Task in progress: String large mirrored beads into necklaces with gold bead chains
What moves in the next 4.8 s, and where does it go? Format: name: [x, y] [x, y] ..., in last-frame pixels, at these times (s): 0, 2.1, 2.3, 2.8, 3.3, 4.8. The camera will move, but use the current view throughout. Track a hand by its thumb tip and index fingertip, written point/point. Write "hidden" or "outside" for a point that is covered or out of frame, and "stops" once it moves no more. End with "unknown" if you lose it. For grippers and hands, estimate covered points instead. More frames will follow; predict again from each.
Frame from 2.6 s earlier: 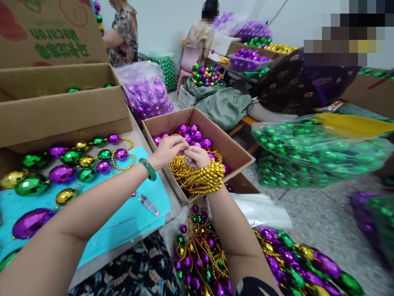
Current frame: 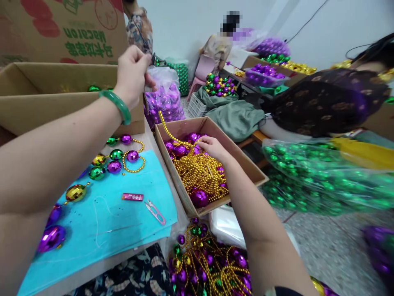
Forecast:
left hand: [152, 56]/[149, 60] outside/[113, 1] [108, 12]/[106, 18] [142, 47]/[142, 53] [180, 101]/[177, 106] [198, 153]/[196, 159]
right hand: [196, 144]/[197, 147] [197, 170]/[195, 166] [201, 168]/[198, 164] [201, 155]/[205, 156] [198, 162]/[194, 160] [193, 159]/[191, 158]

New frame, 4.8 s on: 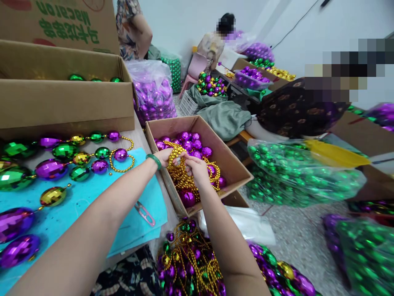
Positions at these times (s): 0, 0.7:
left hand: [189, 152]/[187, 158] [176, 139]/[180, 150]
right hand: [184, 159]/[182, 158] [204, 152]/[207, 154]

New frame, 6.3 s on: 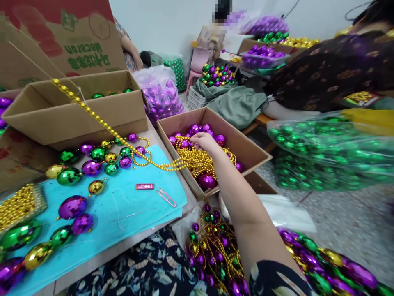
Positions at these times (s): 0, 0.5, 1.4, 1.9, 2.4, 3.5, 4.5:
gold bead chain bundle: [196, 161] [206, 161] [203, 159] [203, 156] [201, 156] [194, 158] [172, 183]
right hand: [189, 140]/[191, 142] [161, 166]/[165, 162] [169, 150]/[171, 152] [175, 152]/[174, 152] [223, 130]/[224, 129] unknown

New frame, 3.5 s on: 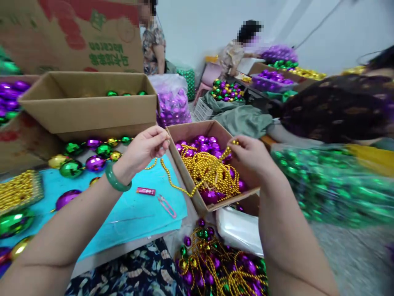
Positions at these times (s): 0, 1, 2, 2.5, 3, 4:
gold bead chain bundle: [209, 171] [182, 193] [194, 187] [193, 182] [194, 187] [192, 188]
pink thread snips: [166, 206] [166, 206] [161, 201] [214, 199] [211, 226] [171, 201]
left hand: [170, 133]/[166, 138] [136, 204]/[136, 206] [126, 209]/[126, 209] [112, 198]/[114, 199] [131, 209]/[131, 210] [130, 221]/[130, 223]

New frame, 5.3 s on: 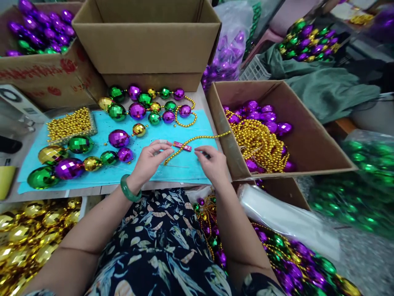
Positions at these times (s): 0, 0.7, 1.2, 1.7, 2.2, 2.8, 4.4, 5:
pink thread snips: [206, 155] [212, 165] stops
left hand: [173, 151]/[174, 152] [166, 157]/[167, 158] [175, 148]/[175, 149] [175, 150]/[175, 152] [178, 154]/[178, 157] [174, 147]/[174, 150] [171, 147]/[171, 151] [176, 149]/[174, 154]
right hand: [193, 153]/[191, 152] [190, 152]/[191, 155] [177, 152]/[178, 156] [174, 154]/[174, 158] [177, 151]/[178, 154] [186, 149]/[184, 152] unknown

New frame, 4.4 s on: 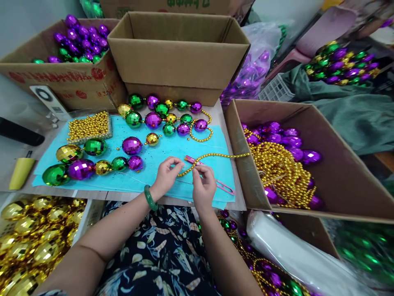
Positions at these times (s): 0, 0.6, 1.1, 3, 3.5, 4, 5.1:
gold bead chain bundle: [277, 170] [277, 170] [279, 170] [146, 198] [145, 195] [265, 176] [270, 182]
left hand: [184, 163]/[183, 167] [189, 166]/[187, 171] [188, 170]/[184, 174] [74, 189]/[76, 192] [72, 189]/[73, 191] [74, 191]/[73, 191] [75, 188]/[72, 189]

